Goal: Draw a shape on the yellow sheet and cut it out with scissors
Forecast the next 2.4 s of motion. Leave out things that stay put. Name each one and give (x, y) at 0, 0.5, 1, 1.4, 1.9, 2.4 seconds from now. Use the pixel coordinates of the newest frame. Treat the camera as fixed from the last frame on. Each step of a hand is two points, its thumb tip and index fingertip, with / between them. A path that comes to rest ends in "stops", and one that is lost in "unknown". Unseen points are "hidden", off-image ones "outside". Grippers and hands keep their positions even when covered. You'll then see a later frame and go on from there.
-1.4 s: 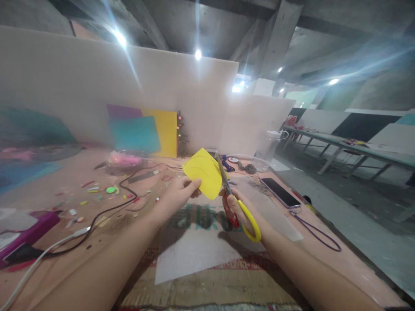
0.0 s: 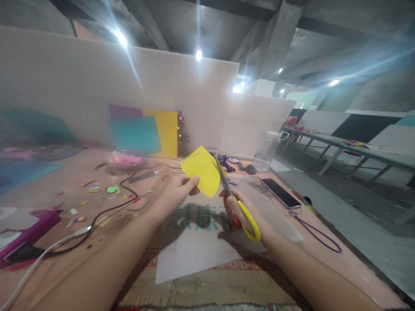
left hand: (201, 176)/(197, 189) (199, 174)/(195, 187) (195, 174)/(193, 183) (194, 172)/(193, 181) (194, 169)/(192, 179) (194, 173)/(192, 181)

